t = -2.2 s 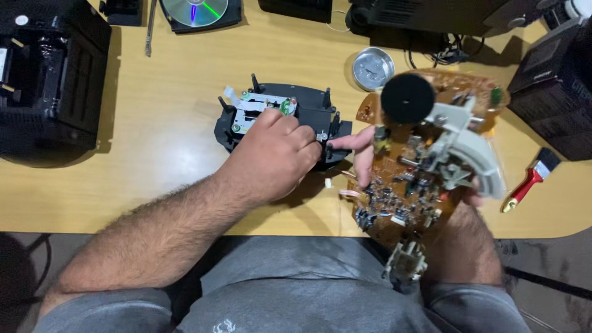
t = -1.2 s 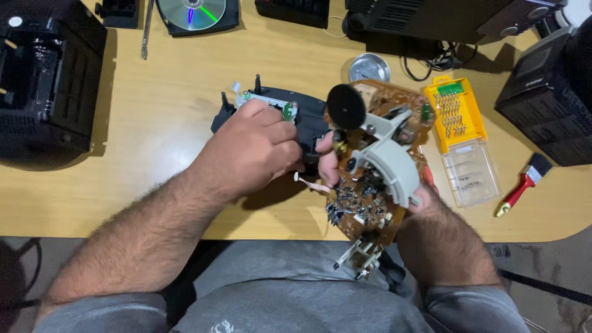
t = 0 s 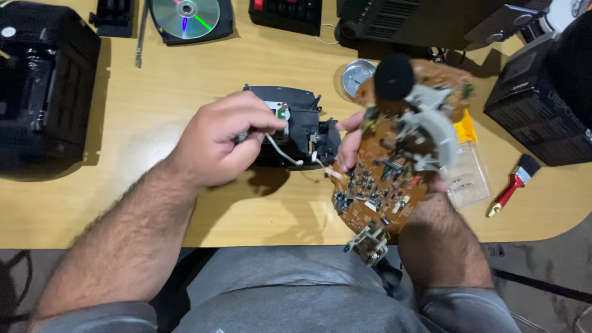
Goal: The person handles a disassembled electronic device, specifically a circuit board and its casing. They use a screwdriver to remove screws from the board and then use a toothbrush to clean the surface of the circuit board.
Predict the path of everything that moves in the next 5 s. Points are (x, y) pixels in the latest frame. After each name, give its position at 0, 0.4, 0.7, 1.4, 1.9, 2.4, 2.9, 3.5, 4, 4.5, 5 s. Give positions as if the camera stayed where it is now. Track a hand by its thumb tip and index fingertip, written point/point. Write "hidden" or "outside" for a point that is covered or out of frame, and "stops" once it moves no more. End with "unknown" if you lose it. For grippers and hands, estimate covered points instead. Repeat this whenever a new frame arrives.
brown and green circuit board: (400, 153) (424, 140) (403, 140) (381, 140) (366, 140) (401, 147) (402, 149) (391, 149) (387, 143) (383, 140) (363, 142)
left hand: (261, 130)/(280, 131) (294, 176)/(296, 167) (307, 198)/(315, 182) (310, 174)/(307, 171) (298, 166)/(300, 177) (282, 151)/(283, 152) (300, 164)/(294, 166) (303, 171)/(299, 171) (299, 164)/(294, 161) (301, 164)/(294, 163) (305, 170)/(308, 179)
right hand: (433, 190)/(338, 125) (461, 173)/(380, 96) (438, 170)/(367, 95) (406, 165)/(347, 93) (391, 163)/(335, 96) (434, 167)/(355, 90) (452, 177)/(368, 112) (429, 158)/(359, 99) (429, 149)/(360, 93) (426, 152)/(363, 90) (395, 161)/(340, 110)

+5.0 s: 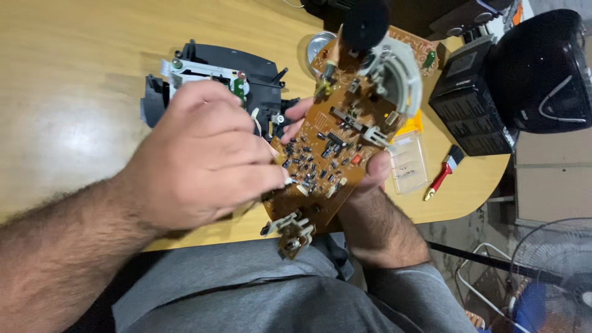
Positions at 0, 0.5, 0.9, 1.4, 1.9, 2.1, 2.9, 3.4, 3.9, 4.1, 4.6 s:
brown and green circuit board: (344, 131) (309, 130) (313, 127) (308, 130) (311, 129) (304, 130) (342, 125) (360, 123) (365, 125) (373, 122) (359, 127)
black CD drive casing: (222, 88) (222, 88) (222, 88) (222, 88) (222, 88) (222, 88) (222, 88) (233, 111) (250, 128) (253, 129) (266, 186)
left hand: (280, 164)/(284, 175) (287, 179)/(283, 186) (287, 171)/(278, 184) (284, 177)/(279, 187) (276, 176)/(277, 194) (281, 175)/(274, 194) (171, 31)/(165, 2) (184, 113)/(201, 78) (204, 139)/(218, 112) (208, 142)/(218, 115) (261, 259)/(287, 164)
right hand: (382, 157)/(316, 90) (323, 161)/(285, 98) (325, 156)/(286, 102) (325, 158)/(281, 106) (323, 140)/(277, 106) (331, 149)/(272, 110) (384, 134)/(294, 107) (412, 126)/(321, 99) (404, 140)/(329, 94) (409, 157)/(336, 99) (412, 157)/(310, 102)

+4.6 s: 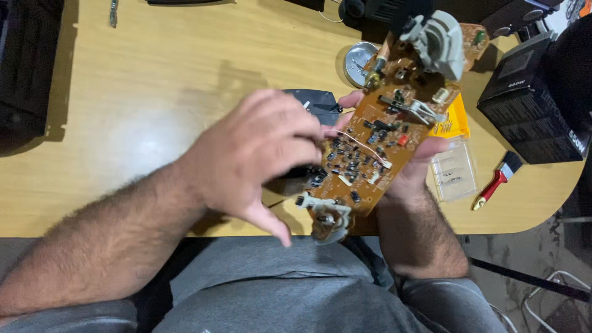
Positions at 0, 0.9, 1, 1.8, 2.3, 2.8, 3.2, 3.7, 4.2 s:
brown and green circuit board: (388, 125) (325, 94) (318, 92) (307, 141) (303, 135) (298, 138) (300, 134) (308, 133) (312, 137)
black CD drive casing: (310, 111) (310, 111) (310, 111) (310, 111) (286, 180) (280, 179) (289, 181) (295, 178) (302, 184)
left hand: (295, 246)/(320, 159) (225, 136)/(253, 71) (209, 112)/(248, 59) (219, 83)/(245, 46) (245, 168)/(237, 162) (187, 155)/(186, 154) (209, 154)/(185, 142) (220, 165)/(223, 134) (223, 181)/(228, 94)
right hand: (441, 151)/(343, 104) (346, 141)/(401, 72) (337, 141)/(382, 79) (320, 170)/(319, 92) (307, 179)/(321, 99) (301, 182)/(313, 104) (307, 178)/(315, 99) (314, 175)/(319, 97) (319, 180)/(320, 101)

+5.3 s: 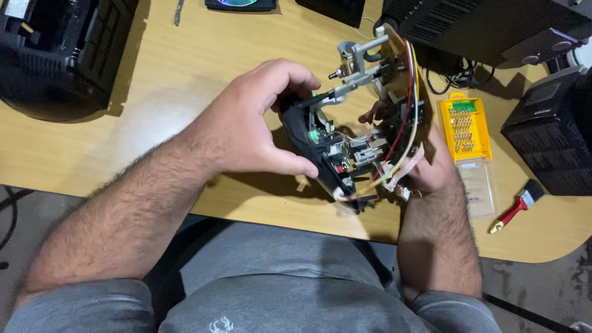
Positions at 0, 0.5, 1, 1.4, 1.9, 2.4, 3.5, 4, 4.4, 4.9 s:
brown and green circuit board: (402, 106) (392, 108) (360, 151) (354, 179) (349, 168) (397, 198) (331, 168) (327, 169) (313, 166) (308, 163)
black CD drive casing: (319, 153) (340, 166) (342, 206) (351, 220) (352, 203) (349, 164) (367, 139) (363, 147) (355, 151) (357, 157)
left hand: (313, 173)/(315, 89) (341, 164)/(327, 102) (311, 180)/(286, 161) (305, 210)/(276, 187) (306, 205)/(287, 172) (318, 133)/(304, 145) (287, 165)/(313, 108) (285, 163)/(310, 120) (286, 169)/(310, 108) (282, 168)/(322, 108)
right hand: (394, 157)/(377, 116) (397, 145)/(363, 124) (381, 155)/(358, 149) (356, 181)/(374, 192) (358, 169)/(351, 175) (367, 243)/(392, 147) (384, 162)/(384, 151) (371, 178)/(368, 169) (351, 217)/(372, 173) (367, 205)/(407, 173)

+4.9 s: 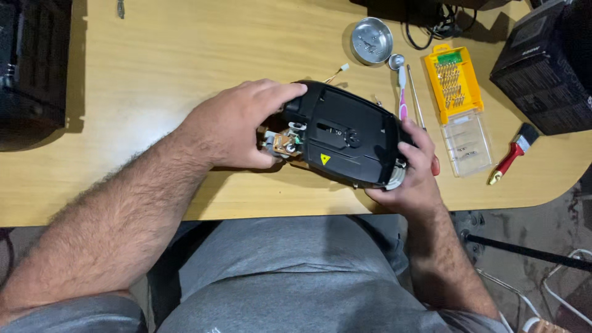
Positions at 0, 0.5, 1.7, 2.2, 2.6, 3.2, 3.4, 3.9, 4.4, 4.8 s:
brown and green circuit board: (296, 150) (319, 137) (312, 103) (317, 96) (317, 90) (317, 89) (319, 85) (324, 78) (321, 77) (320, 75)
black CD drive casing: (347, 134) (342, 89) (317, 148) (316, 147) (309, 142) (308, 140) (307, 137) (310, 134) (304, 132) (305, 129)
left hand: (270, 160)/(301, 88) (262, 116)/(260, 70) (261, 116)/(228, 102) (255, 135)/(259, 94) (230, 102)/(243, 98) (239, 117)/(241, 116) (239, 100)/(241, 105) (243, 102)/(239, 88) (229, 111)/(233, 97) (227, 103)/(241, 95)
right hand: (364, 182)/(401, 143) (378, 152)/(393, 100) (350, 182)/(349, 87) (352, 164)/(357, 88) (353, 161)/(362, 87) (353, 158)/(361, 87) (354, 155)/(364, 86) (354, 148)/(370, 81) (347, 152)/(372, 79) (350, 146)/(371, 77)

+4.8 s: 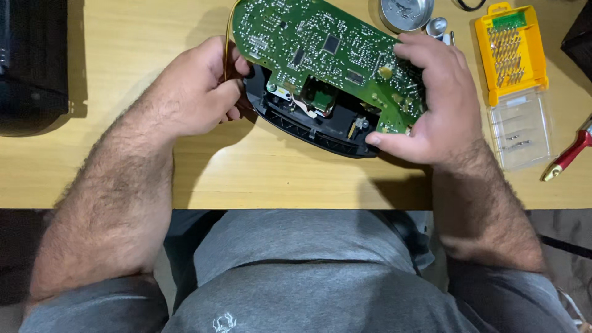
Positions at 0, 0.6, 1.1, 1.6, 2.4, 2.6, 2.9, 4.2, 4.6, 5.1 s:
brown and green circuit board: (334, 47) (349, 37) (351, 34) (344, 51) (327, 69) (330, 73) (339, 84) (333, 96) stops
black CD drive casing: (316, 113) (326, 107) (327, 105) (327, 118) (319, 127) (325, 133) (339, 139) (338, 145) stops
left hand: (228, 83)/(243, 74) (245, 90)/(247, 66) (246, 93)/(250, 68) (238, 88)/(231, 53) (269, 122)/outside (268, 120)/(255, 4) (278, 144)/(281, 43) (235, 75)/(268, 52) (262, 94)/(267, 48) (262, 82)/(264, 58)
right hand: (367, 134)/(398, 48) (397, 113)/(408, 44) (406, 110)/(409, 44) (379, 138)/(409, 48) (359, 154)/(388, 65) (368, 159)/(390, 63) (383, 164)/(388, 64) (385, 174)/(384, 75) stops

